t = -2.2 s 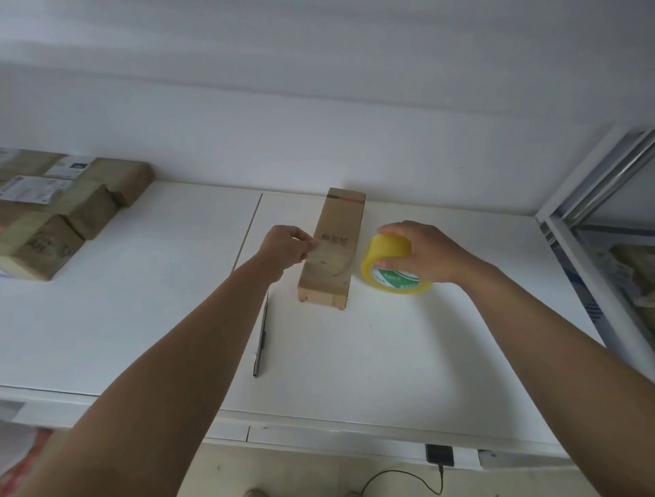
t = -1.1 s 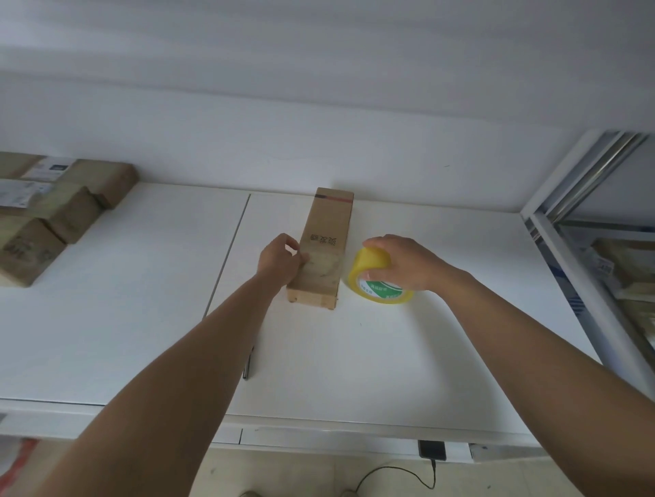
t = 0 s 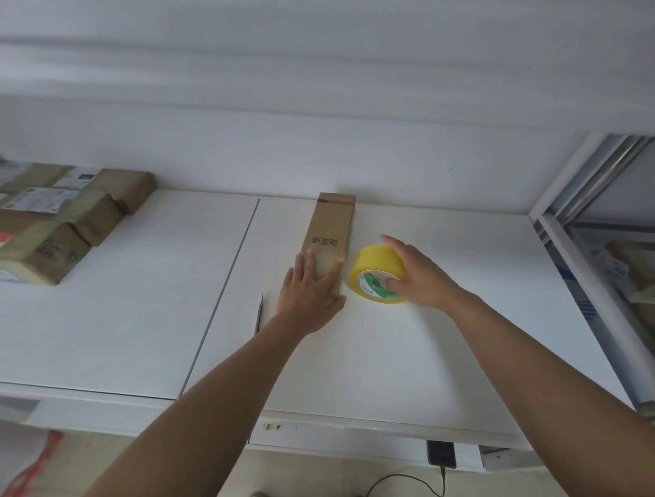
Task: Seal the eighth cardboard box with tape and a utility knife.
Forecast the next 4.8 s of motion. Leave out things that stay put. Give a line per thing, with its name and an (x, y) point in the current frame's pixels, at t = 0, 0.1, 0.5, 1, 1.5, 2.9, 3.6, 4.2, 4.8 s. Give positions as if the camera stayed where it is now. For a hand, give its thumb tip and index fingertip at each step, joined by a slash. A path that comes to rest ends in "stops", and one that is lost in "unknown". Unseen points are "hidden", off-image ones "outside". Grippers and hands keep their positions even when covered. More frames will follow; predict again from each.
long brown cardboard box: (325, 246) (326, 246) (322, 246) (312, 258) (321, 255) (322, 250) (320, 259) (316, 258) (309, 261)
yellow tape roll: (379, 274) (380, 274) (360, 262) (327, 257) (338, 260) (353, 271) (339, 271) (334, 275) (353, 293)
left hand: (343, 296)/(338, 257) (344, 296)/(339, 257) (333, 294)/(325, 266) (332, 308)/(301, 273) (322, 308)/(296, 273) (323, 299)/(316, 266) (317, 296)/(310, 262) (320, 297)/(304, 256) (302, 302)/(289, 263)
right hand: (381, 282)/(382, 237) (385, 283)/(389, 245) (361, 262)/(366, 214) (329, 280)/(342, 254) (343, 285)/(350, 257) (360, 300)/(371, 270) (343, 302)/(358, 261) (337, 304)/(354, 273) (362, 322)/(375, 294)

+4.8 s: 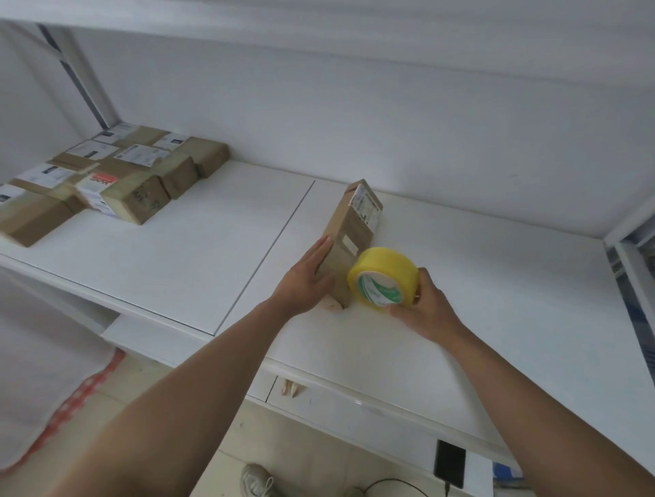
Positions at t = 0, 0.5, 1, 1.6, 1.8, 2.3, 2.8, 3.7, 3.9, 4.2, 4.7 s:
long brown cardboard box: (347, 241) (343, 247) (344, 251) (346, 248) (346, 248) (345, 249) (346, 249) (347, 249) (367, 247) (356, 246) (350, 239)
yellow tape roll: (383, 279) (370, 262) (359, 259) (359, 257) (361, 257) (378, 267) (387, 272) (389, 277) (385, 254) (356, 243) (341, 238)
left hand: (332, 275)/(328, 239) (331, 281)/(326, 251) (325, 285)/(325, 252) (356, 298)/(321, 249) (357, 296)/(323, 250) (357, 296)/(322, 252) (356, 297)/(333, 255) (354, 301)/(356, 262) (349, 281)/(354, 254) (327, 273)/(342, 262) (347, 278)/(335, 264)
right hand: (387, 308)/(405, 284) (381, 283)/(393, 250) (360, 285)/(375, 259) (366, 279)/(380, 259) (359, 281)/(375, 255) (388, 287)/(397, 269) (400, 289)/(411, 272) (395, 296)/(410, 280) (389, 269)/(408, 241) (359, 274)/(377, 244) (346, 268)/(359, 242)

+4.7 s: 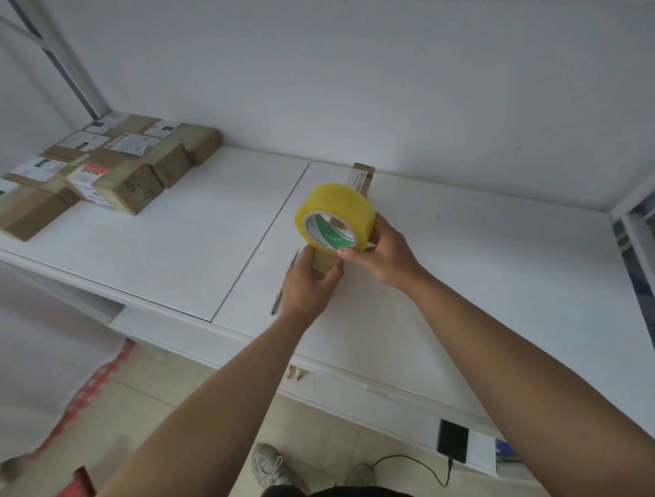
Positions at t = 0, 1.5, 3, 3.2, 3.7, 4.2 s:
long brown cardboard box: (343, 220) (365, 234) stops
yellow tape roll: (334, 220) (369, 237) (357, 240) (379, 248) (396, 263) (397, 264)
left hand: (341, 261)/(329, 247) (336, 257)/(353, 248) (359, 285)/(317, 250) (359, 283)/(313, 249) (364, 283)/(320, 243) (363, 282)/(334, 247)
right hand: (339, 251)/(352, 224) (373, 264)/(392, 243) (355, 267)/(370, 238) (386, 271)/(396, 251) (404, 282)/(413, 261) (401, 283)/(417, 262)

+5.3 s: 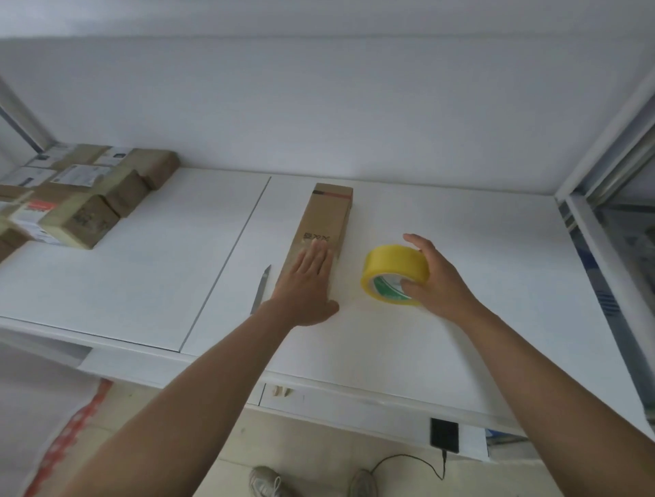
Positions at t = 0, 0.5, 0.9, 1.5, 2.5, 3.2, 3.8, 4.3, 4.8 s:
yellow tape roll: (394, 275) (429, 282) (438, 284) stops
slim metal utility knife: (260, 292) (260, 292) (260, 292) (260, 292) (324, 237) (401, 216) (383, 215) (369, 226) (369, 228)
left hand: (334, 297)/(327, 246) (338, 297)/(337, 247) (339, 297)/(341, 250) (346, 282)/(332, 246) (320, 233)/(325, 238) (334, 273)/(334, 260) (345, 293)/(332, 252) stops
right hand: (400, 285)/(402, 237) (437, 285)/(419, 240) (335, 234)/(358, 230) (354, 246)/(365, 243) (352, 244)/(345, 214) (389, 212)/(383, 220) (376, 220)/(373, 228) (363, 231)/(359, 240) (363, 231)/(361, 241)

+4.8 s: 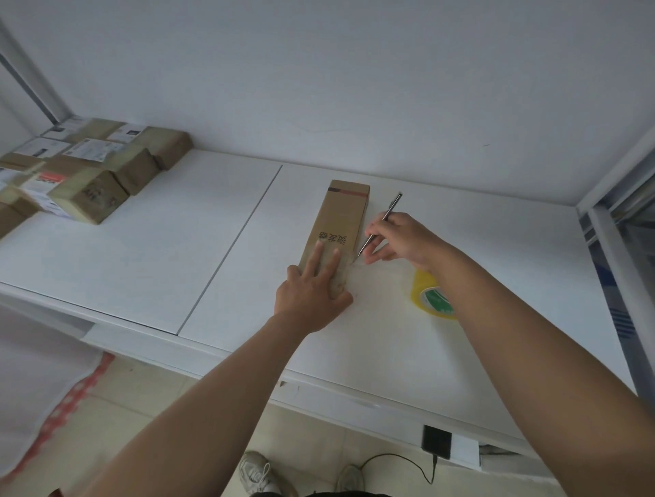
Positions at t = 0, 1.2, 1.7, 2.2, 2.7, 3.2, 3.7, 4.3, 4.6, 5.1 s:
long brown cardboard box: (334, 238) (333, 238) (330, 238) (331, 238) (330, 238) (314, 237) (303, 236) stops
slim metal utility knife: (379, 225) (406, 210) (381, 234) stops
left hand: (348, 289)/(338, 246) (348, 289)/(337, 247) (348, 288)/(336, 246) (347, 289)/(336, 246) (347, 289)/(336, 246) (333, 286)/(322, 244) (317, 283)/(302, 241) (317, 285)/(303, 249) stops
right hand: (372, 229)/(370, 238) (397, 227)/(408, 204) (389, 227)/(389, 232) (357, 262)/(367, 267) (358, 268)/(372, 267) (367, 265)/(376, 266) (365, 280)/(370, 281) (363, 279)/(388, 268) (368, 254)/(379, 253) (324, 270)/(326, 280)

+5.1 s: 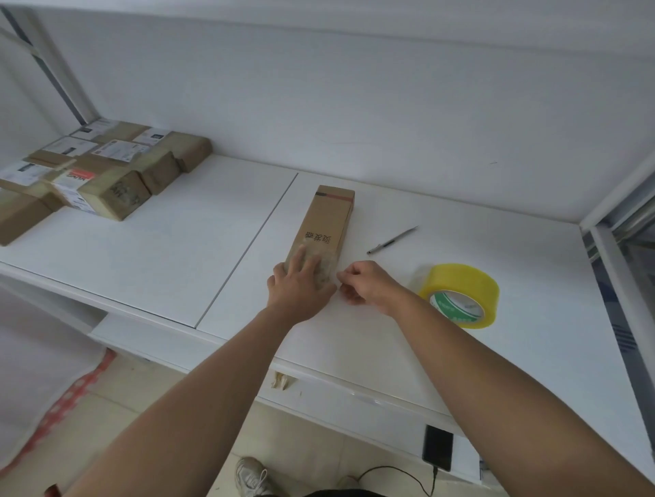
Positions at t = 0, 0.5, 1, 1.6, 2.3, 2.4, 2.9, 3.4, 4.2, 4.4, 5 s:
long brown cardboard box: (319, 238) (320, 240) (324, 226) (327, 232) (328, 235) (328, 237) (313, 237) (298, 240) (303, 228) (309, 224) (268, 232)
left hand: (331, 283)/(318, 256) (334, 275)/(315, 257) (335, 257)/(303, 235) (324, 262)/(339, 266) (302, 252)/(331, 275) (309, 258)/(323, 294) (300, 250)/(303, 259) (290, 259)/(303, 266) (298, 253)/(310, 249) (298, 253)/(310, 247) (284, 253)/(290, 257)
right hand: (338, 272)/(340, 282) (339, 277)/(344, 285) (340, 260)/(340, 277) (338, 262)/(346, 249) (348, 249)/(319, 254) (345, 251)/(312, 262) (349, 244)/(349, 241) (322, 236)/(335, 249) (317, 242)/(331, 238) (325, 233)/(338, 226) (288, 271)/(284, 243)

